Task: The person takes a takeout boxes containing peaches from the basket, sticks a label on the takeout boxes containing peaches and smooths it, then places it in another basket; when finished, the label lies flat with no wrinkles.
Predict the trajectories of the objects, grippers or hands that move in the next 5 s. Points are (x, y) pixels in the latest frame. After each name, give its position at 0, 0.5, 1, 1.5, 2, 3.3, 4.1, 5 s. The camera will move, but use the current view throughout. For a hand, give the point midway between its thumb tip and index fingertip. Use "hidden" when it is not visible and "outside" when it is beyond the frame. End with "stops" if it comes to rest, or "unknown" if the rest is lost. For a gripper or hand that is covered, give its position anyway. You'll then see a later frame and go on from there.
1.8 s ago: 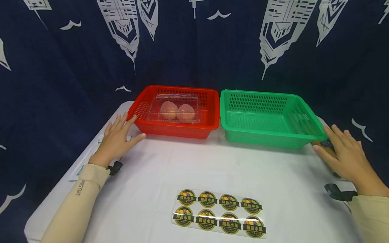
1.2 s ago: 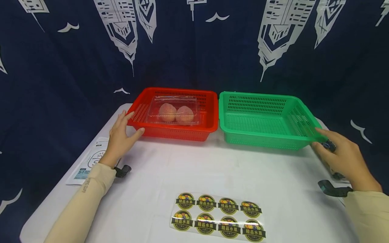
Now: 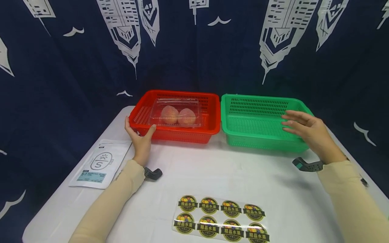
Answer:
right hand: (289, 118) (277, 114) (260, 112) (244, 110) (228, 109) (209, 97) (204, 100) (199, 115)

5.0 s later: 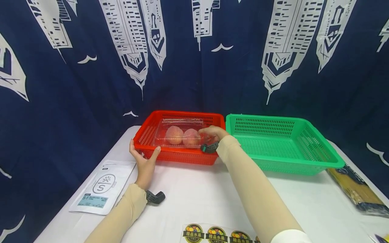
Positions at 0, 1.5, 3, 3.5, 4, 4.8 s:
clear plastic takeout box with two peaches: (182, 133) (183, 131) (206, 122) (214, 127) (219, 134) (227, 155)
right hand: (204, 134) (207, 120) (238, 115) (246, 120) (254, 128) (268, 147)

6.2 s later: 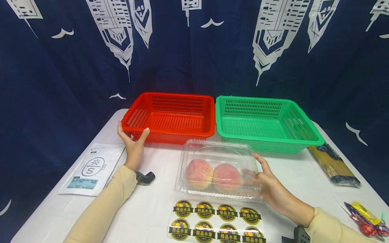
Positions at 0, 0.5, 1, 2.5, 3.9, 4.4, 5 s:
left hand: (137, 124) (137, 124) (137, 125) (182, 160) (177, 204) (183, 213) (179, 215)
right hand: (258, 165) (254, 162) (252, 160) (240, 167) (190, 211) (187, 207) (194, 213)

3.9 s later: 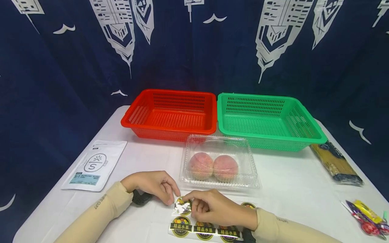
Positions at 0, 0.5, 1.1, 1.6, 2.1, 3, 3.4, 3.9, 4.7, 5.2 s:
round black and gold fruit label: (183, 206) (184, 206) (185, 207) (186, 209) (190, 205) (207, 185) (214, 172) (218, 152) stops
left hand: (178, 201) (184, 210) (180, 212) (181, 209) (186, 204) (185, 150) (191, 146) (194, 149) stops
right hand: (192, 208) (188, 204) (195, 210) (195, 211) (201, 205) (218, 184) (224, 170) (228, 152) stops

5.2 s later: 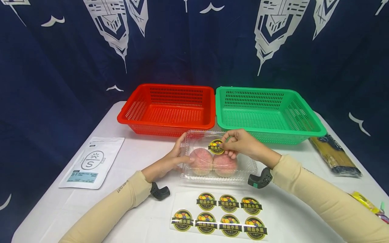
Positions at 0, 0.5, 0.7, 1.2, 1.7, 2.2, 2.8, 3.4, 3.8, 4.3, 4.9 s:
right hand: (225, 147) (225, 148) (224, 146) (222, 148) (228, 142) (253, 115) (308, 99) (342, 107) (337, 117) (321, 125) (320, 125)

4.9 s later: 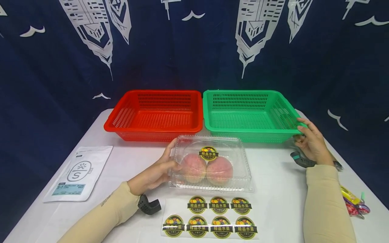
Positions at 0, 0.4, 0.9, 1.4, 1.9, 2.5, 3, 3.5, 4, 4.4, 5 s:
clear plastic takeout box with two peaches: (211, 163) (213, 160) (217, 151) (225, 131) (232, 118) (243, 114) (246, 109) (247, 105) (249, 107) (246, 109) (245, 112)
round black and gold fruit label: (208, 154) (210, 147) (215, 138) (221, 119) (229, 107) (241, 102) (244, 99) (246, 95) (247, 97) (245, 101) (243, 105)
left hand: (182, 152) (181, 147) (183, 137) (189, 120) (199, 106) (212, 103) (217, 100) (220, 97) (224, 97) (225, 99) (225, 102)

